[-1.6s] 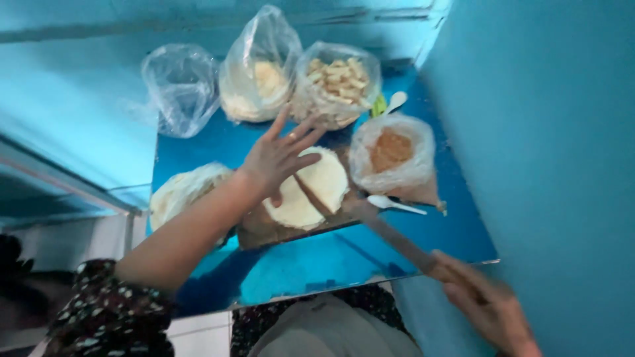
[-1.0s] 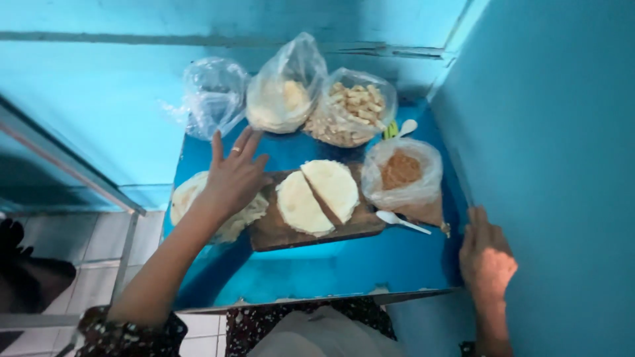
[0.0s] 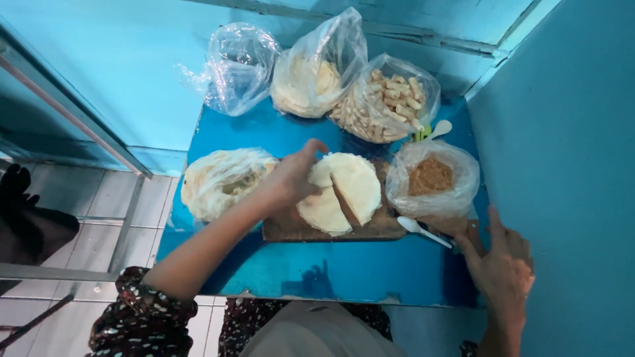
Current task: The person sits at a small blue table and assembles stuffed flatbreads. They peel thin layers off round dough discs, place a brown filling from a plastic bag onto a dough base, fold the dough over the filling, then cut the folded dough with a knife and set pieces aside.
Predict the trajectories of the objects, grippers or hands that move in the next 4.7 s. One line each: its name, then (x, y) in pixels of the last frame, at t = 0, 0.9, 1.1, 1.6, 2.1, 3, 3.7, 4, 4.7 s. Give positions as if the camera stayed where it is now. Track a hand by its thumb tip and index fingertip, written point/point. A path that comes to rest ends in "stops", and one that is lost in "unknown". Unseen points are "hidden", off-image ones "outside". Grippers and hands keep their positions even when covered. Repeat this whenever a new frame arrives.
half-round stack of dough sheets: (321, 201) (284, 188) (305, 218) (321, 219) (322, 230) (294, 200) (288, 212) (291, 210) (387, 231)
half-round stack of dough sheets: (357, 184) (357, 184) (357, 184) (357, 184) (357, 184) (346, 189) (362, 274) (305, 295) (264, 222)
left hand: (320, 192)/(324, 151) (291, 184)/(290, 154) (298, 209)/(300, 178) (279, 235)/(277, 185) (295, 255)/(288, 208) (276, 224)/(279, 216) (356, 296)/(359, 245) (285, 327)/(295, 275) (244, 247)/(258, 204)
right hand: (457, 239)/(495, 210) (337, 217)/(335, 209) (315, 242)/(309, 197) (346, 214)/(340, 199) (337, 209)/(327, 194) (332, 172)/(320, 144) (355, 256)/(352, 242) (313, 193)/(320, 184) (398, 239)/(382, 189)

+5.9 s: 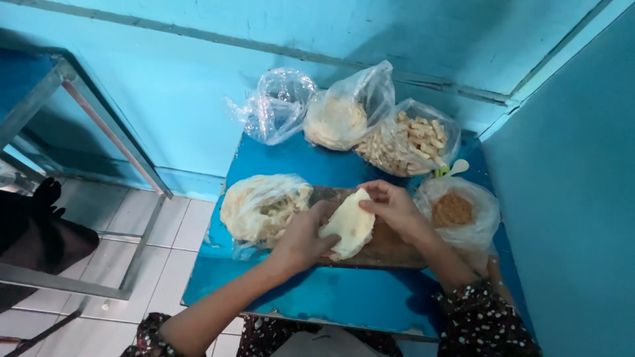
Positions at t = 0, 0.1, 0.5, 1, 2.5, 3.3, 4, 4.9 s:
kitchen knife with wooden handle: (494, 270) (494, 270) (494, 270) (494, 270) (395, 253) (396, 240) (455, 262) (453, 280)
half-round stack of dough sheets: (349, 225) (351, 225) (352, 225) (350, 228) (332, 205) (333, 195) (369, 209) (391, 252)
left hand: (333, 237)/(335, 208) (336, 238)/(336, 210) (335, 248)/(324, 237) (324, 238)/(325, 223) (309, 194)/(327, 165) (308, 229)/(310, 210) (364, 194)/(355, 194) (367, 256)/(370, 232)
right hand: (360, 203)/(358, 190) (360, 204)/(360, 189) (359, 207)/(361, 190) (540, 258)/(552, 245) (427, 284)/(426, 262) (420, 267)/(417, 242) (471, 291)/(474, 273) (475, 315)/(475, 294)

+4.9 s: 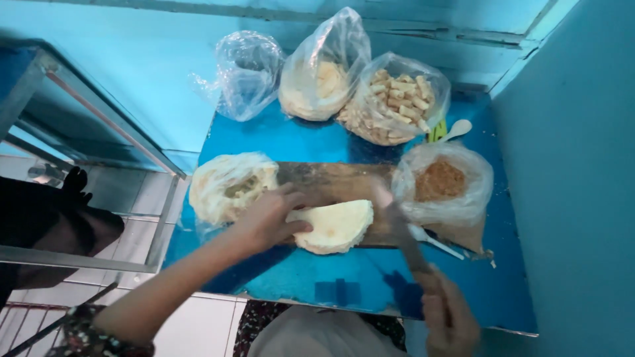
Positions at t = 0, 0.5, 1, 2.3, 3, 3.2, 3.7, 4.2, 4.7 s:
kitchen knife with wooden handle: (412, 253) (317, 252) (317, 254) (312, 252) (293, 254) (293, 253) (293, 257) (290, 253) (287, 249)
half-round stack of dough sheets: (334, 225) (290, 220) (304, 222) (296, 219) (289, 221) (288, 221) (286, 222) (284, 221) (281, 219)
left hand: (305, 230)/(311, 203) (264, 219)/(264, 194) (303, 204)/(332, 203) (279, 203)/(308, 203) (263, 204)/(301, 203) (262, 203)/(299, 202) (247, 228)/(300, 215) (257, 213)/(305, 213) (261, 208)/(304, 210)
right hand: (435, 291)/(439, 267) (334, 301)/(345, 271) (328, 309)/(333, 272) (325, 302)/(333, 269) (300, 308)/(311, 271) (299, 309)/(309, 272) (297, 310)/(307, 271) (296, 309)/(308, 271) (292, 306)/(304, 270)

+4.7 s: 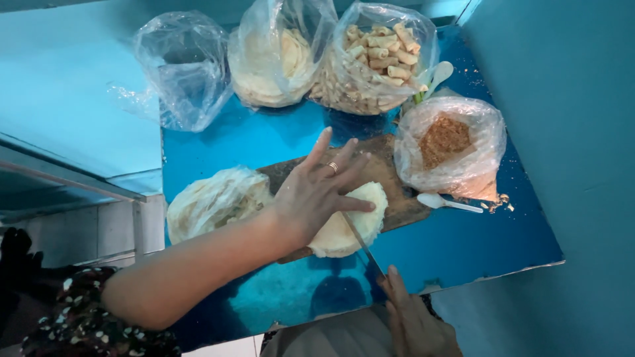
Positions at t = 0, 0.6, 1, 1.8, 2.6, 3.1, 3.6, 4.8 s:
kitchen knife with wooden handle: (368, 253) (369, 256) (371, 257) (371, 239) (373, 223) (373, 216) (376, 218) (373, 222)
half-round stack of dough sheets: (351, 223) (352, 225) (354, 228) (355, 217) (344, 197) (349, 193) (346, 189) (352, 198)
left hand: (325, 219)/(375, 206) (323, 219)/(376, 207) (325, 223)/(375, 212) (332, 213)/(373, 198) (308, 218)/(352, 158) (328, 223)/(315, 179) (322, 209)/(358, 177) (325, 210)/(367, 186)
right hand: (391, 308)/(395, 269) (388, 306)/(391, 267) (395, 308)/(399, 271) (391, 282)/(391, 248) (398, 265)/(395, 229) (399, 260)/(398, 226) (394, 258)/(394, 222) (397, 269)/(392, 231)

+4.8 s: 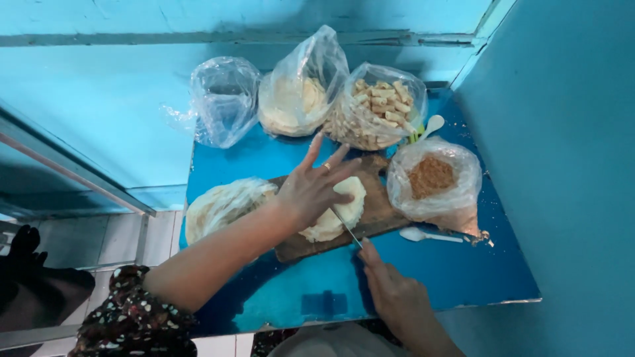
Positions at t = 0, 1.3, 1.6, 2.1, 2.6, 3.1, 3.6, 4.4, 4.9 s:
kitchen knife with wooden handle: (353, 236) (493, 228) (479, 222) (479, 222) (479, 222) (479, 222) (479, 222) (479, 222) hidden
quarter stack of dough sheets: hidden (335, 223) (328, 223) (289, 177) (298, 166) (253, 90) (243, 124) (232, 108) (243, 108)
quarter stack of dough sheets: hidden (350, 200) (350, 200) (345, 208) (344, 196) (264, 96) (236, 125) (232, 110) (246, 111)
left hand: (311, 219)/(349, 202) (315, 225)/(316, 207) (317, 229)/(316, 192) (273, 190)/(265, 152) (282, 181)/(268, 150) (194, 67)/(118, 45) (179, 81)/(183, 82) (164, 72)/(165, 75) (212, 123)/(164, 74)
right hand: (370, 280)/(368, 244) (492, 254)/(503, 219) (474, 238)/(480, 216) (363, 209)/(324, 189) (351, 212)/(338, 187) (252, 88)/(247, 64) (195, 120)/(176, 100) (191, 116)/(194, 112) (290, 82)/(291, 80)

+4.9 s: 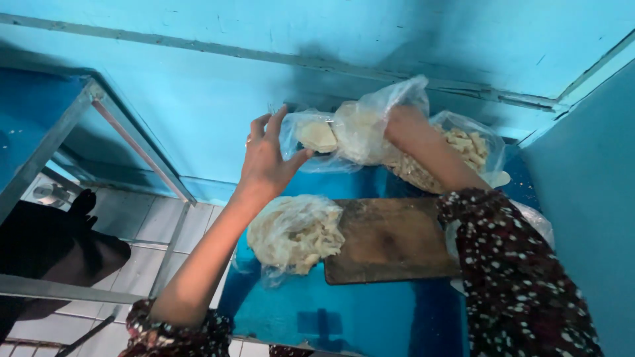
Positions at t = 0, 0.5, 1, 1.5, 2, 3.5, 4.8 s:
round stack of dough sheets: hidden hidden hidden hidden hidden (468, 267) outside
plastic bag of round dough sheets: (377, 124) (381, 126) (382, 124) (376, 126) (378, 126) (406, 186) (445, 214)
left hand: (308, 155)/(281, 107) (275, 251)/(249, 207) (259, 285)/(240, 253) (249, 276)/(237, 263) (249, 277)/(235, 261) (385, 169)/(381, 167) (404, 353)/(422, 332)
right hand: (378, 128)/(378, 126) (361, 140)/(363, 133) (370, 142)/(360, 134) (358, 130)/(350, 125) (333, 135)/(333, 122) (499, 255)/(472, 219) outside/(488, 333)

